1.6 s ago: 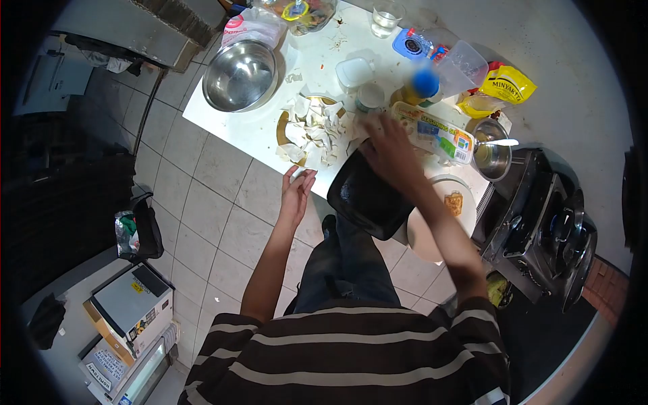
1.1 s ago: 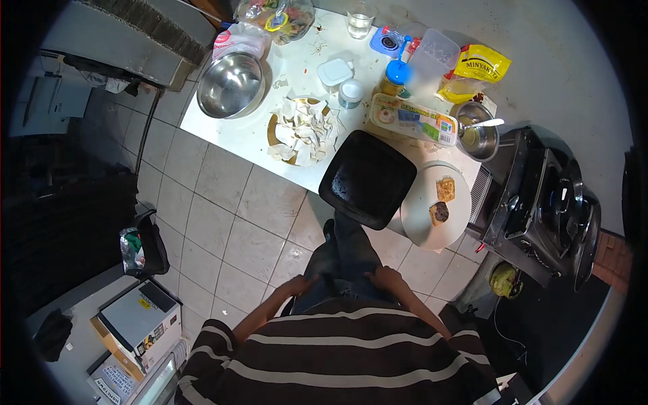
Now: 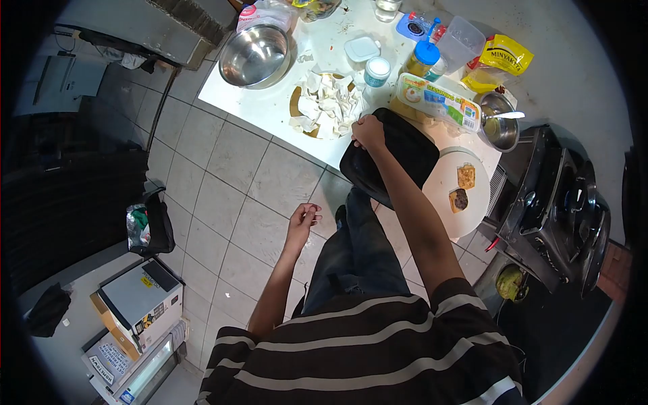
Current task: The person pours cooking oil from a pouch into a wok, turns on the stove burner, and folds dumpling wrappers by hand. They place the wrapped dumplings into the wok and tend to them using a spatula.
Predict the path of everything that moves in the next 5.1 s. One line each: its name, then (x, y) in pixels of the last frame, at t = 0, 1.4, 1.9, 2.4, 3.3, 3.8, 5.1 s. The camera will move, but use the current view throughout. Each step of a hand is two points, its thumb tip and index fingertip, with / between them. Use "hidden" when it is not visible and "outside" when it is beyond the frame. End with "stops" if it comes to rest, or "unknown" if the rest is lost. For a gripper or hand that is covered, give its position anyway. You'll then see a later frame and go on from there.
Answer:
left hand: (312, 205)/(317, 206) (321, 132)/(316, 129) (312, 130)/(308, 130) (311, 137)/(306, 137) (315, 138)/(310, 136) (314, 140)/(310, 137) (292, 109)/(287, 104)
right hand: (355, 122)/(356, 127) (343, 126)/(351, 125) (349, 125)/(352, 126) (349, 119)/(350, 126) (345, 119)/(356, 121) (346, 108)/(332, 98) (330, 79)/(327, 70)

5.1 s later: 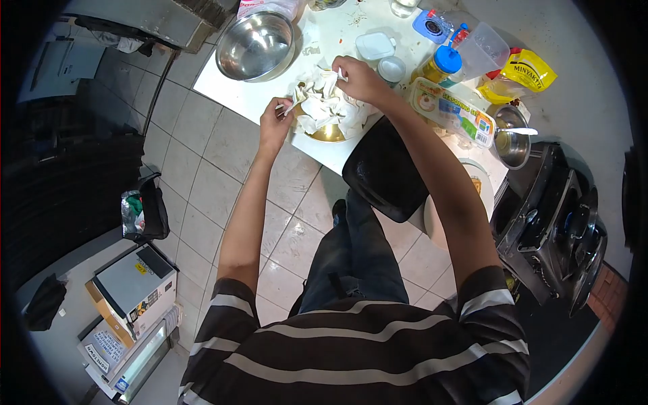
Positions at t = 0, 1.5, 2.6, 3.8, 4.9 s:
folded white dumpling wrapper: hidden hidden (350, 125) (380, 228) (496, 399)
left hand: (295, 108)/(289, 102) (352, 139)/(345, 127) (347, 132)/(342, 128) (356, 242)/(359, 223) (498, 401)/(508, 382)
right hand: (338, 79)/(336, 67) (355, 73)/(358, 68) (363, 122)/(364, 122) (410, 226)/(401, 201) (495, 402)/(498, 403)

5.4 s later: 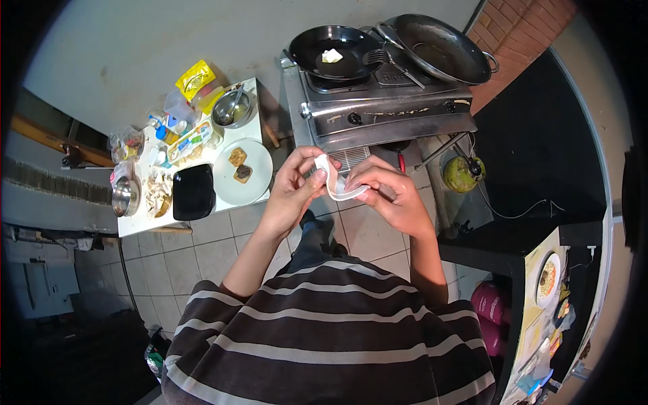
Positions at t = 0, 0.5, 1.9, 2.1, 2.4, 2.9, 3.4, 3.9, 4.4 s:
folded white dumpling wrapper: (336, 182) (328, 86) (345, 42) (343, 35) (338, 31) (333, 22) (338, 27) (336, 38) (333, 52)
left hand: (323, 169)/(328, 151) (325, 76)/(335, 66) (352, 49)/(340, 36) (351, 44)/(341, 27) (346, 41)/(337, 24) (332, 24)/(323, 14) (338, 30)/(334, 21) (337, 39)/(333, 31) (321, 45)/(314, 37)
right hand: (356, 193)/(350, 186) (343, 92)/(339, 85) (364, 36)/(367, 38) (361, 35)/(358, 30) (349, 30)/(348, 22) (350, 24)/(352, 21) (353, 25)/(354, 21) (346, 30)/(348, 30) (337, 50)/(337, 50)

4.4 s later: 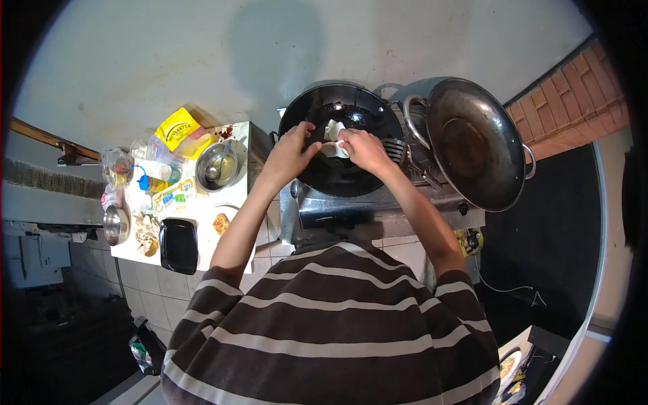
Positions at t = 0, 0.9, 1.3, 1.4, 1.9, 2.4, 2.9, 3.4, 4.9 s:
left hand: (319, 142)/(311, 124) (292, 156)/(288, 144) (288, 159)/(284, 148) (289, 158)/(284, 147) (287, 158)/(283, 147) (297, 155)/(292, 144) (276, 167)/(273, 159) (273, 169)/(269, 162) (298, 206)/(296, 207)
right hand: (341, 142)/(342, 139) (350, 145)/(345, 139) (359, 149)/(351, 143) (359, 148)/(350, 142) (359, 148)/(351, 142) (355, 147)/(350, 142) (348, 139)/(342, 136) (354, 149)/(347, 146) (422, 197)/(425, 198)

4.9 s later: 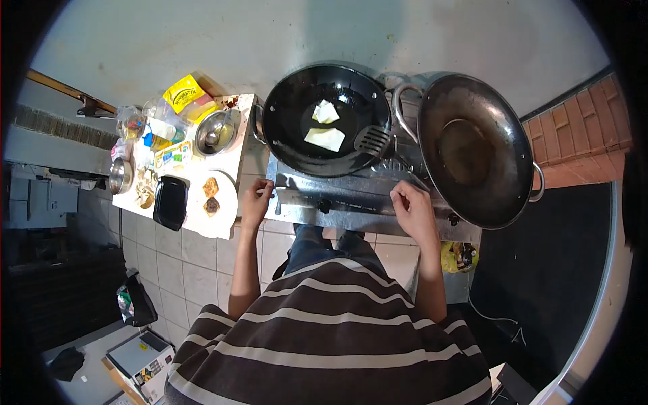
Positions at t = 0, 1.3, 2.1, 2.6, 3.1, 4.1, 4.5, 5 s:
slotted metal spatula: (381, 144) (381, 144) (386, 146) (374, 143) (347, 100) (296, 93) (291, 85) (340, 97)
left hand: (272, 179)/(272, 180) (281, 179)/(275, 179) (281, 181)/(275, 180) (281, 181)/(275, 181) (277, 191)/(275, 198) (314, 149)/(316, 157) (310, 138)/(315, 149) (262, 163)/(270, 172)
right hand: (394, 192)/(399, 194) (388, 188)/(393, 196) (411, 185)/(423, 175) (399, 190)/(408, 184) (368, 166)/(377, 171) (312, 164)/(318, 170) (304, 179)/(308, 153) (358, 113)/(364, 107)

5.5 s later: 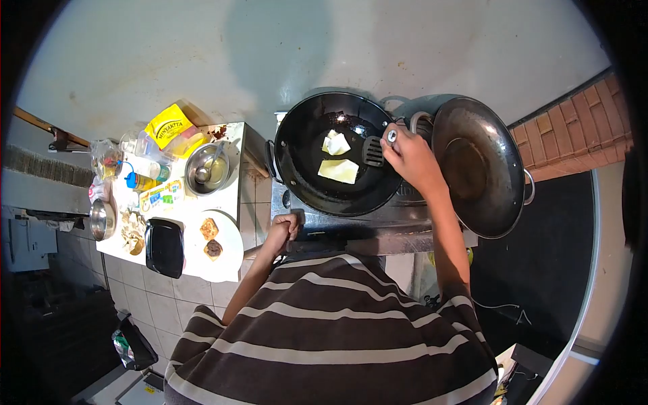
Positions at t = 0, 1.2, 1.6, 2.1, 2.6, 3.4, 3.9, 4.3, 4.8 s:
slotted metal spatula: (377, 151) (369, 135) (368, 141) (372, 135) (372, 141) (367, 141) (366, 138) (367, 138) (373, 140)

